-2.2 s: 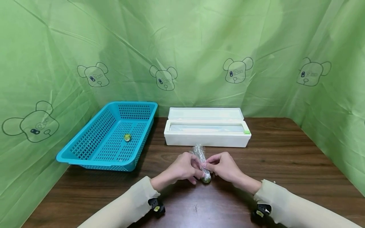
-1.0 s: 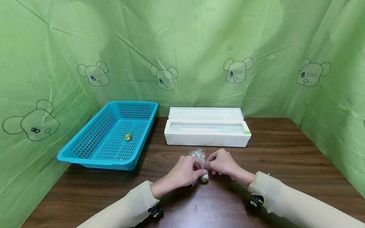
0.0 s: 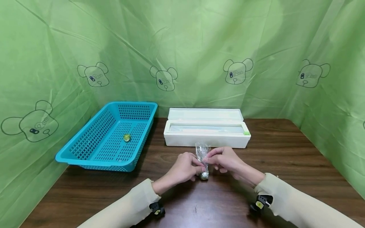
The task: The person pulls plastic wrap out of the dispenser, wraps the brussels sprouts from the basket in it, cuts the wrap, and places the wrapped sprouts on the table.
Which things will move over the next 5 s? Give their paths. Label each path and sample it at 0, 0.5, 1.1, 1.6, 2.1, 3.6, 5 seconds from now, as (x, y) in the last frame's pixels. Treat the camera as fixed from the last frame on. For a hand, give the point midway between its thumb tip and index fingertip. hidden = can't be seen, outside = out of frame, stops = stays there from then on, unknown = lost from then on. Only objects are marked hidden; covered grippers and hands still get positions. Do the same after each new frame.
right hand: (204, 161) (206, 160) (206, 176) (206, 179) (205, 176) (204, 168) (204, 170)

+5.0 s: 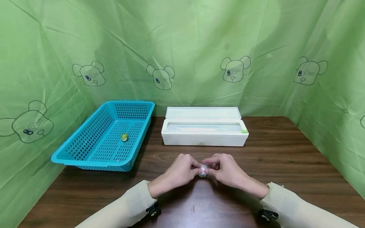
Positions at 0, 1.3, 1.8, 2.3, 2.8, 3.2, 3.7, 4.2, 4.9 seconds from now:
brussels sprout in plastic wrap: (203, 172) (201, 171) (200, 171) (200, 172) (201, 172) (202, 172) (201, 164) (203, 167) (202, 169)

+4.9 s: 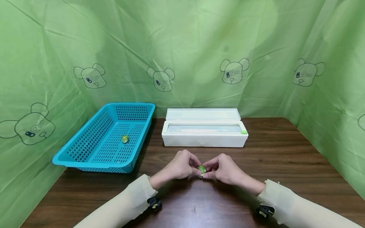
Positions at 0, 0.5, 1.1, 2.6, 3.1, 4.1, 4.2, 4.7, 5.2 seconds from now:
brussels sprout in plastic wrap: (202, 170) (201, 170) (201, 170) (208, 166) (221, 162) (252, 158) (254, 158) (261, 158) (263, 158)
left hand: (200, 172) (199, 174) (198, 173) (201, 167) (205, 164) (211, 166) stops
right hand: (201, 174) (201, 173) (200, 173) (208, 168) (222, 164) (253, 159) (256, 159) (265, 158) (266, 159)

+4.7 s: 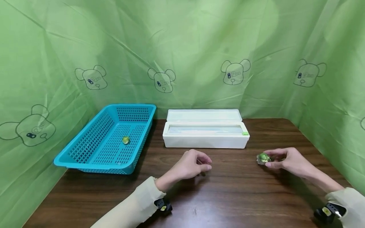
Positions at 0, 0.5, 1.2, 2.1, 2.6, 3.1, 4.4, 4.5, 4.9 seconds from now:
left hand: (211, 167) (210, 167) (199, 155) (176, 131) (178, 131) (178, 126) stops
right hand: (266, 159) (267, 160) (267, 160) (252, 139) (236, 133) (235, 132) (235, 124) stops

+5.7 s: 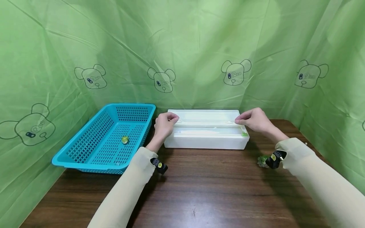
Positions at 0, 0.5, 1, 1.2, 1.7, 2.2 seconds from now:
clear plastic wrap sheet: (206, 125) (207, 124) (208, 121) (208, 120) (208, 117) hidden
left hand: (177, 118) (176, 114) (175, 108) (174, 106) (174, 101) unknown
right hand: (236, 122) (238, 118) (241, 113) (242, 111) (244, 105) unknown

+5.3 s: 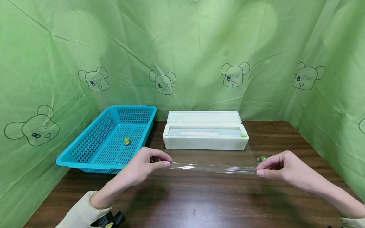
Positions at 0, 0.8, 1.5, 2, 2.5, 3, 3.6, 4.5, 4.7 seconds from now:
clear plastic wrap sheet: (210, 151) (208, 162) (208, 166) stops
left hand: (169, 165) (173, 187) (174, 196) (172, 194) (173, 189) (171, 180) (168, 180) (161, 158) (142, 129)
right hand: (259, 173) (253, 191) (248, 192) (246, 195) (246, 194) (246, 186) stops

